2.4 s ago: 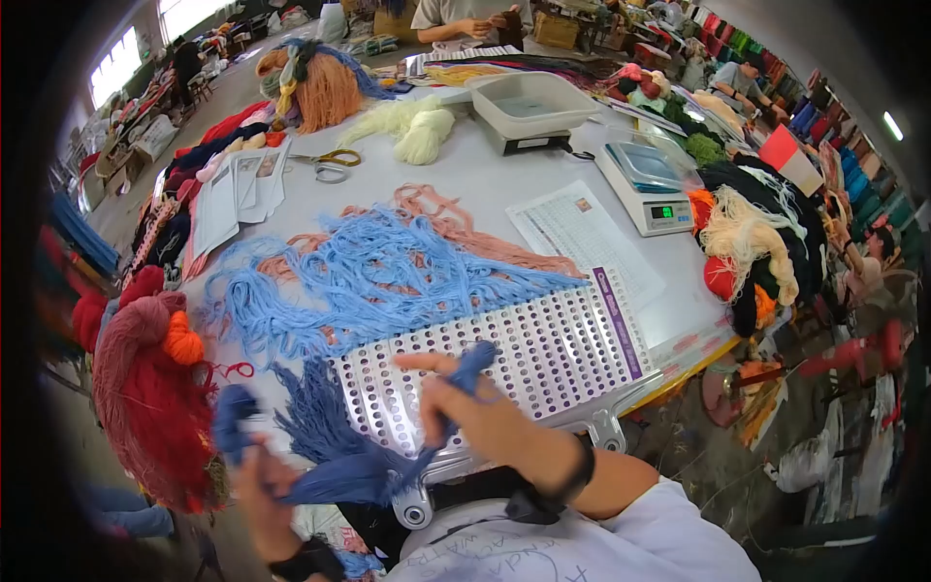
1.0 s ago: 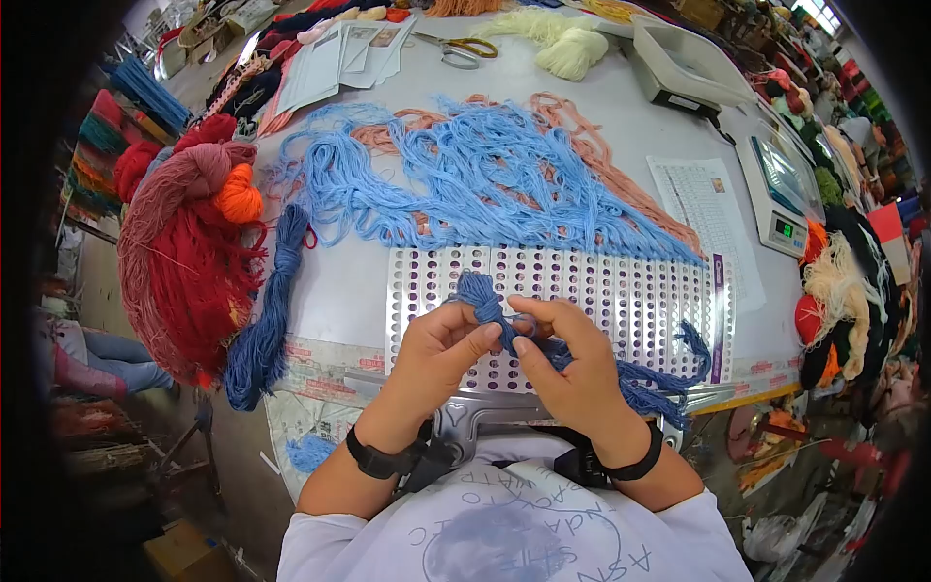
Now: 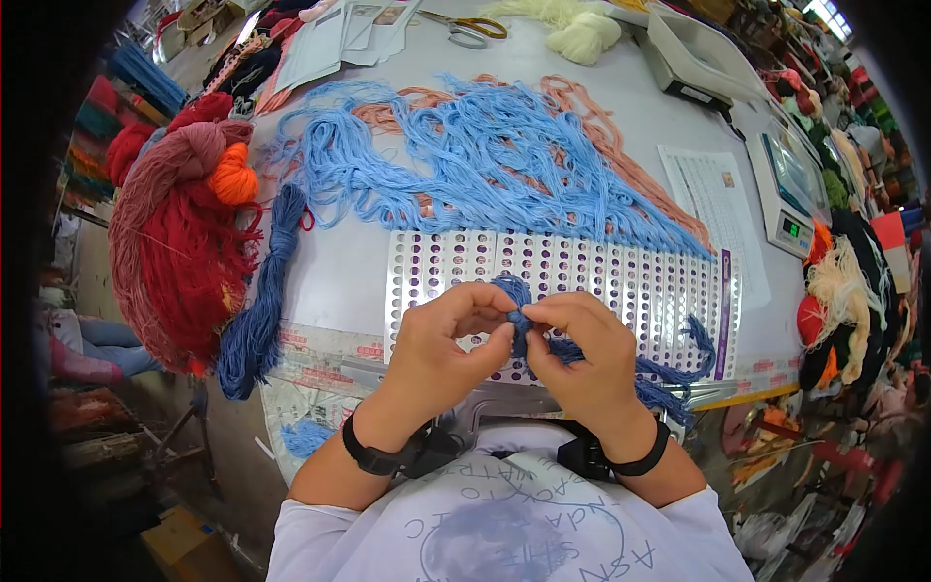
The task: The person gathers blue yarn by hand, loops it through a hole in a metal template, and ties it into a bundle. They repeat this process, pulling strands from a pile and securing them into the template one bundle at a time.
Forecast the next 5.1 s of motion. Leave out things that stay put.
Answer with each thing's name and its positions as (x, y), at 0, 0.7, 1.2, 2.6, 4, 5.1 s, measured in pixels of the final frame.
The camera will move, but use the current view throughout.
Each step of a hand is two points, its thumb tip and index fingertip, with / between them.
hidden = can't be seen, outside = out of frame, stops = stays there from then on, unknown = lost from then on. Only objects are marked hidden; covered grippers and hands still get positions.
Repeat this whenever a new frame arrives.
dark blue yarn bundle: (541, 338) (545, 347) (535, 328) (435, 339) (420, 318) (403, 320)
left hand: (509, 333)/(505, 304) (516, 355)/(517, 340) (512, 327)/(507, 310) (248, 372)/(244, 337) (423, 333)/(449, 299) (380, 344)/(440, 289)
right hand: (538, 332)/(535, 308) (546, 339)/(541, 328) (547, 328)/(545, 309) (511, 276)/(500, 273) (467, 342)/(464, 348) (479, 347)/(473, 344)

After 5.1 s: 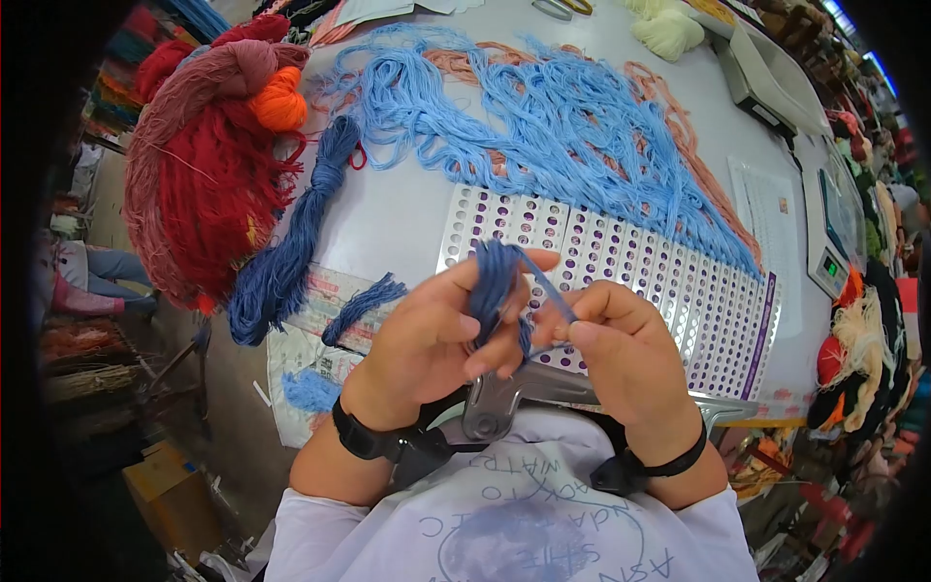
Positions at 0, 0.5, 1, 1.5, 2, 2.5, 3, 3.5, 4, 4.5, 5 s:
dark blue yarn bundle: (492, 284) (273, 304) (229, 296) (358, 211) (341, 218) (362, 181) (269, 204) (425, 213) (443, 246) (417, 253) (411, 257)
dark blue yarn strand: (545, 287) (679, 295) (658, 284) (624, 269) (616, 268) (607, 244) (393, 150) (373, 155) stops
dark blue yarn strand: hidden hidden hidden hidden hidden hidden hidden hidden hidden (473, 267) (463, 289)
left hand: (468, 309)/(532, 255) (133, 318)/(135, 313) (158, 238)/(178, 200) (453, 186)/(457, 188) (457, 190)/(454, 193) (400, 154)/(406, 147) (286, 83)/(271, 94) (460, 135)/(507, 149) (480, 220)/(539, 215) (432, 214)/(509, 223) (436, 224)/(502, 225)
right hand: (573, 328)/(564, 324) (829, 301)/(830, 312) (830, 244)/(818, 228) (472, 191)/(473, 196) (480, 213)/(478, 198) (492, 194)/(500, 193) (503, 203)/(499, 189) (475, 210)/(470, 203) (491, 282)/(481, 281) (495, 294)/(491, 288) (471, 320)/(466, 315)

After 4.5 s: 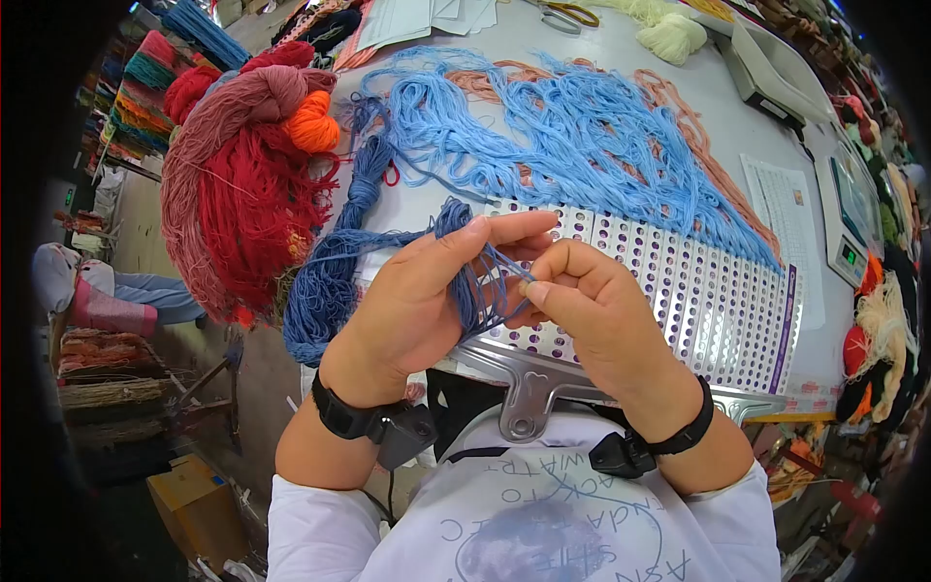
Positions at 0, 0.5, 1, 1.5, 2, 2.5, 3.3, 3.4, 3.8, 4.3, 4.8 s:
dark blue yarn bundle: (458, 255) (454, 258) (448, 249) (441, 215) (434, 220) (261, 280) (469, 198) (482, 190) (486, 184) (422, 196) (410, 218)
dark blue yarn strand: (509, 265) (496, 288) (496, 265) (492, 266) (489, 274) (663, 275) (670, 274) (663, 271) (653, 269) (643, 264) (478, 184)
left hand: (471, 218)/(538, 225) (476, 226)/(533, 228) (461, 210)/(523, 218) (482, 199)/(522, 197) (453, 194)/(510, 209) (141, 278)/(145, 253) (496, 206)/(503, 205) (502, 204)/(508, 205) (512, 203)/(508, 206) (422, 148)/(436, 148) (424, 147)/(412, 155)
right hand: (530, 288)/(526, 283) (509, 313)/(504, 309) (524, 291)/(519, 291) (465, 321)/(482, 297) (508, 305)/(500, 316) (866, 291)/(863, 289) (519, 212)/(523, 213) (518, 208)/(523, 207) (525, 222)/(520, 212) (543, 220)/(546, 214) (542, 224)/(535, 195)

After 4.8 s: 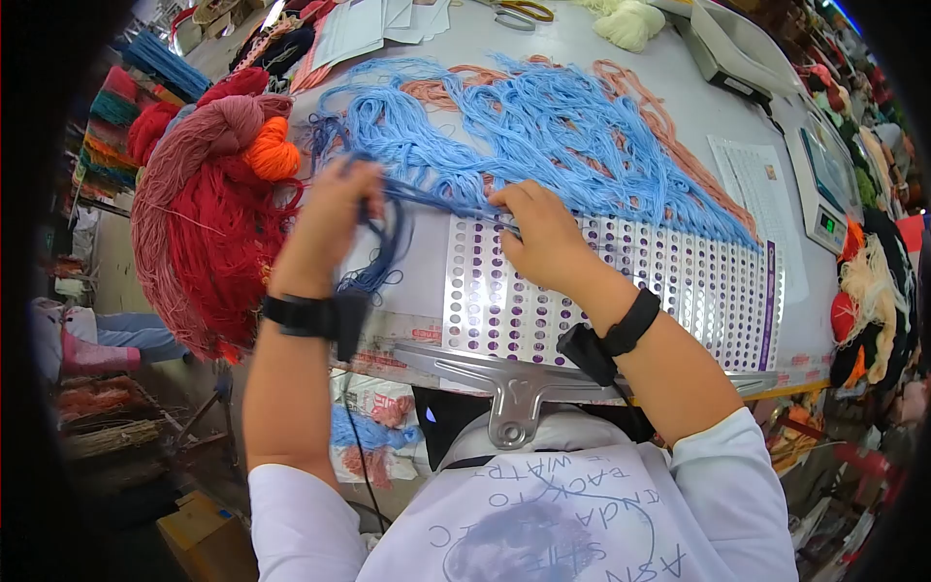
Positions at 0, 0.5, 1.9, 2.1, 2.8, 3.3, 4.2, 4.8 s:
dark blue yarn bundle: (375, 240) (316, 202) (292, 255) (215, 266) (464, 205) (470, 195) (380, 252) (444, 254)
dark blue yarn strand: (436, 202) (386, 196) (386, 196) (386, 196) (386, 196) (386, 196) hidden hidden
dark blue yarn strand: hidden hidden (596, 266) (793, 270) (660, 264) (654, 264) (443, 200) (415, 192)
left hand: (382, 167)/(370, 176) (328, 125)/(350, 116) (236, 243)/(226, 277) (119, 276)/(118, 293) (491, 219)/(494, 221) (493, 213)/(489, 219) (370, 169)/(356, 182) (439, 209)/(485, 207)
right hand: (509, 231)/(499, 203) (503, 225)/(499, 201) (771, 266)/(760, 270) (872, 305)/(868, 292) (510, 216)/(514, 218) (521, 229)/(513, 218) (536, 233)/(522, 207) (499, 260)/(497, 254)

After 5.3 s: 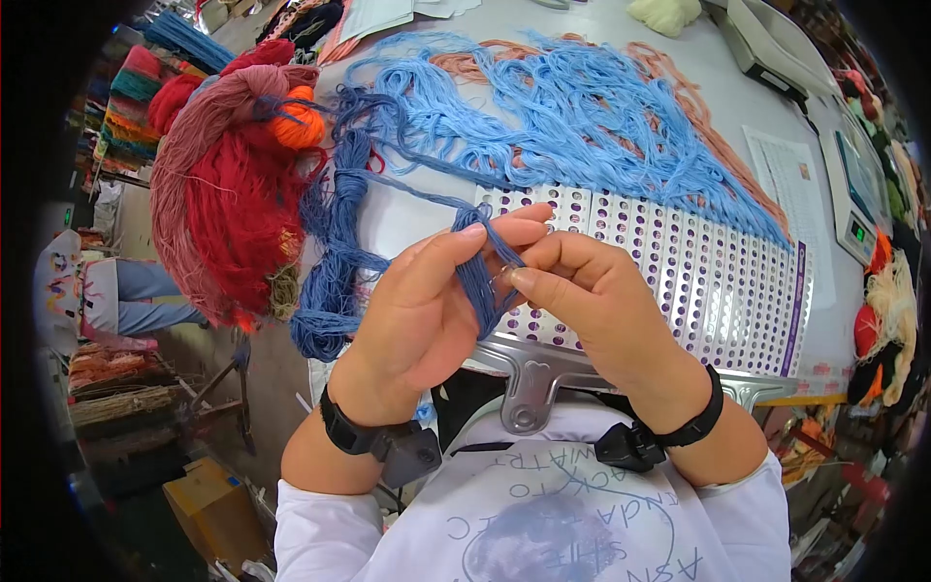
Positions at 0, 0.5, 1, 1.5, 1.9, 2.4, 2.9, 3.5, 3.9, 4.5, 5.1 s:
dark blue yarn bundle: (473, 269) (252, 222) (239, 159) (349, 205) (522, 200) (324, 201) (445, 176) (443, 192) (440, 192) (432, 178) (477, 221)
dark blue yarn strand: (505, 250) (668, 271) (840, 311) (777, 261) (762, 266) (811, 291) (735, 269) (710, 262) (705, 262) (572, 194) (573, 182)
left hand: (465, 221)/(530, 220) (172, 213)/(170, 220) (258, 151)/(264, 154) (356, 201)/(365, 223) (615, 260)/(621, 252) (304, 142)/(315, 144) (540, 201)/(537, 196) (551, 192)/(550, 197) (551, 192)/(551, 199) (411, 123)/(419, 121) (514, 161)/(493, 168)
right hand: (521, 281)/(512, 281) (866, 279)/(867, 289) (809, 251)/(798, 237) (710, 234)/(714, 250) (649, 218)/(647, 227) (901, 262)/(902, 272) (571, 192)/(571, 198) (569, 191)/(570, 192) (565, 207)/(567, 207) (586, 212)/(587, 202) (583, 203)/(579, 189)

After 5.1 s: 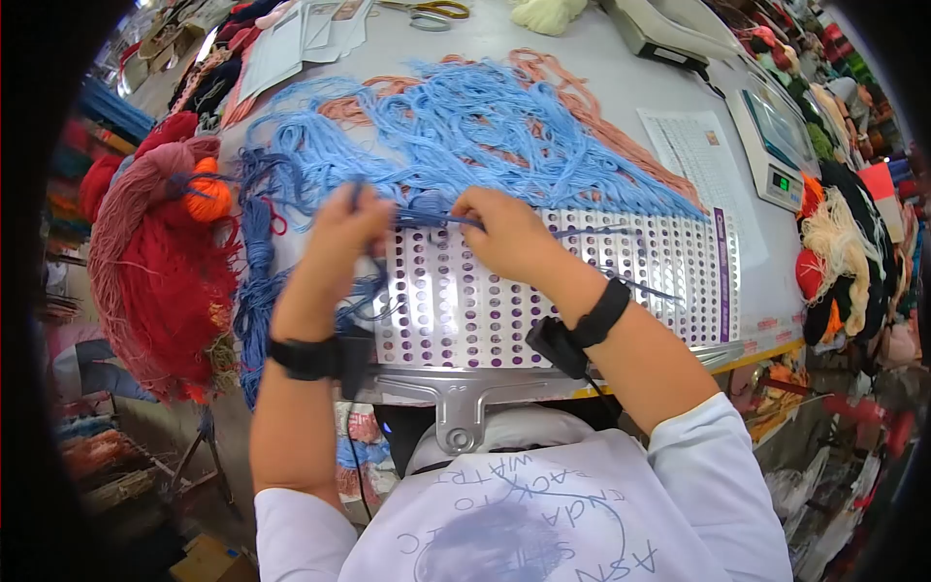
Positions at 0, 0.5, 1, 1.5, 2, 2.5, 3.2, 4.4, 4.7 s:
dark blue yarn bundle: (367, 269) (269, 280) (397, 281) (399, 277) (386, 302) (380, 295) (410, 315) (411, 314) (377, 306)
dark blue yarn strand: (436, 218) (326, 227) stops
left hand: (390, 204)/(372, 216) (248, 168)/(255, 151) (382, 235)/(437, 223) (373, 225)/(405, 227) (472, 287)/(488, 289) (410, 276)/(436, 252) (516, 326)/(540, 357) (402, 287)/(464, 265) (381, 291)/(421, 275)
right hand: (470, 227)/(465, 214) (454, 230)/(452, 218) (406, 261)/(402, 265) (432, 218)/(417, 230) (522, 144)/(506, 147) (462, 187)/(460, 208) (462, 135)/(471, 143) (441, 314)/(440, 317) (447, 321)/(438, 320)

